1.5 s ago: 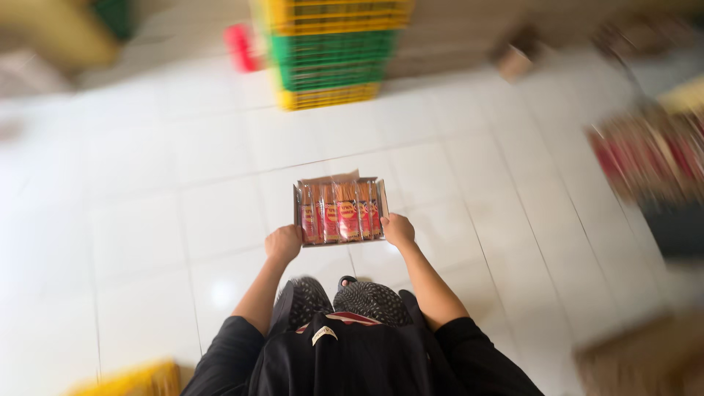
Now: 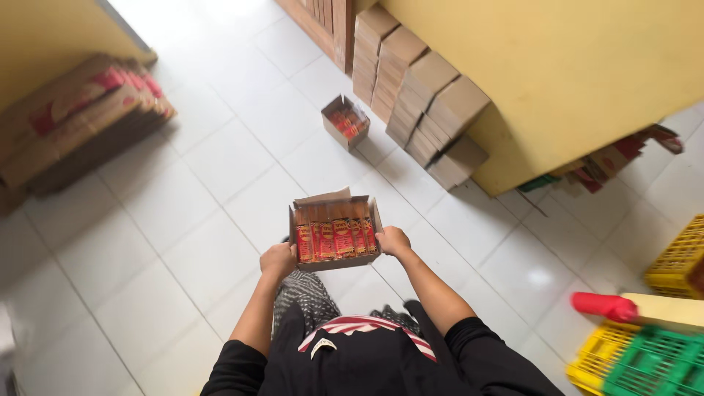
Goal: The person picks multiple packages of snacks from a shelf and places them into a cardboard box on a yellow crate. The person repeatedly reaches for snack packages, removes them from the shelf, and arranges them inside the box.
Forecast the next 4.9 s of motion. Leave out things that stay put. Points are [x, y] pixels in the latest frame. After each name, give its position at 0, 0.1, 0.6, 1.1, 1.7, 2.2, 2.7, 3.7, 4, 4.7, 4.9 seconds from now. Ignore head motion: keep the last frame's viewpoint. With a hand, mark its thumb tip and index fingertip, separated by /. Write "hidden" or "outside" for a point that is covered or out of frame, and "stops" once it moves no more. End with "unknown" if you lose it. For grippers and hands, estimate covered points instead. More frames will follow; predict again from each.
open cardboard box of snack packs: [336, 232] [327, 212] [348, 170] [405, 155] [406, 144] [341, 142] stops
left hand: [294, 245]/[290, 255] [287, 222]/[283, 233] [311, 171]/[308, 180] [372, 156]/[371, 158] [377, 140]/[370, 144] [342, 151]/[338, 154] [554, 282]/[554, 289] outside outside outside outside
right hand: [376, 235]/[383, 242] [367, 219]/[373, 229] [374, 193]/[376, 203] [423, 182]/[425, 187] [430, 166]/[427, 176] [412, 248]/[413, 253] outside outside outside outside outside

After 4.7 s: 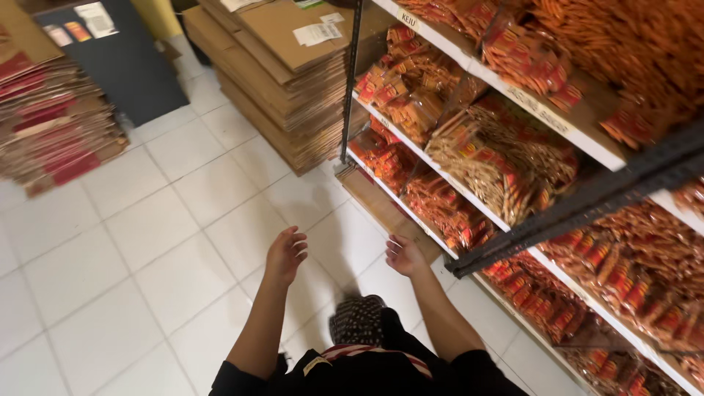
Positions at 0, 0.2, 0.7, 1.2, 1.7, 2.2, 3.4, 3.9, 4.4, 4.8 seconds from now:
stack of white shipping labels: [317, 33] [317, 33] [317, 33] [320, 35] [319, 30] [364, 57] outside outside outside outside
left hand: [289, 233]/[295, 231] [289, 205]/[296, 203] [278, 118]/[279, 115] [319, 83]/[321, 68] [313, 55]/[319, 57] [380, 110]/[388, 120] [627, 393]/outside outside outside outside
right hand: [395, 233]/[392, 236] [404, 199]/[401, 201] [339, 99]/[345, 93] [338, 65]/[338, 69] [334, 61]/[340, 64] [404, 135]/[399, 136] outside outside outside outside

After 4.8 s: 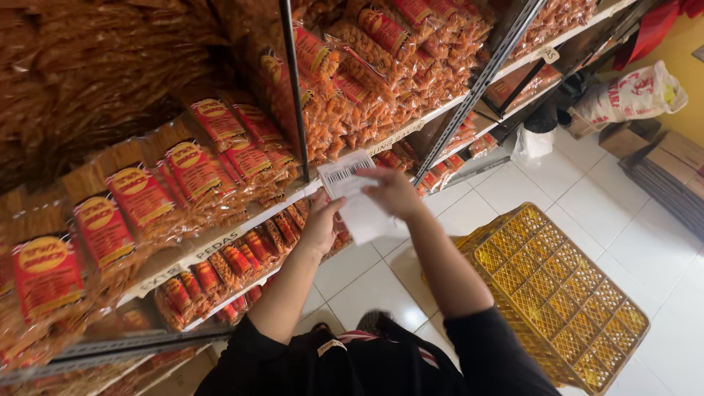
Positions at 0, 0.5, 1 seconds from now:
stack of white shipping labels: [357, 196] [355, 174] [343, 167]
left hand: [343, 199]/[343, 186] [332, 167]/[341, 171] [312, 185]/[323, 183]
right hand: [365, 192]/[358, 177] [361, 160]/[355, 151] [370, 160]/[365, 138]

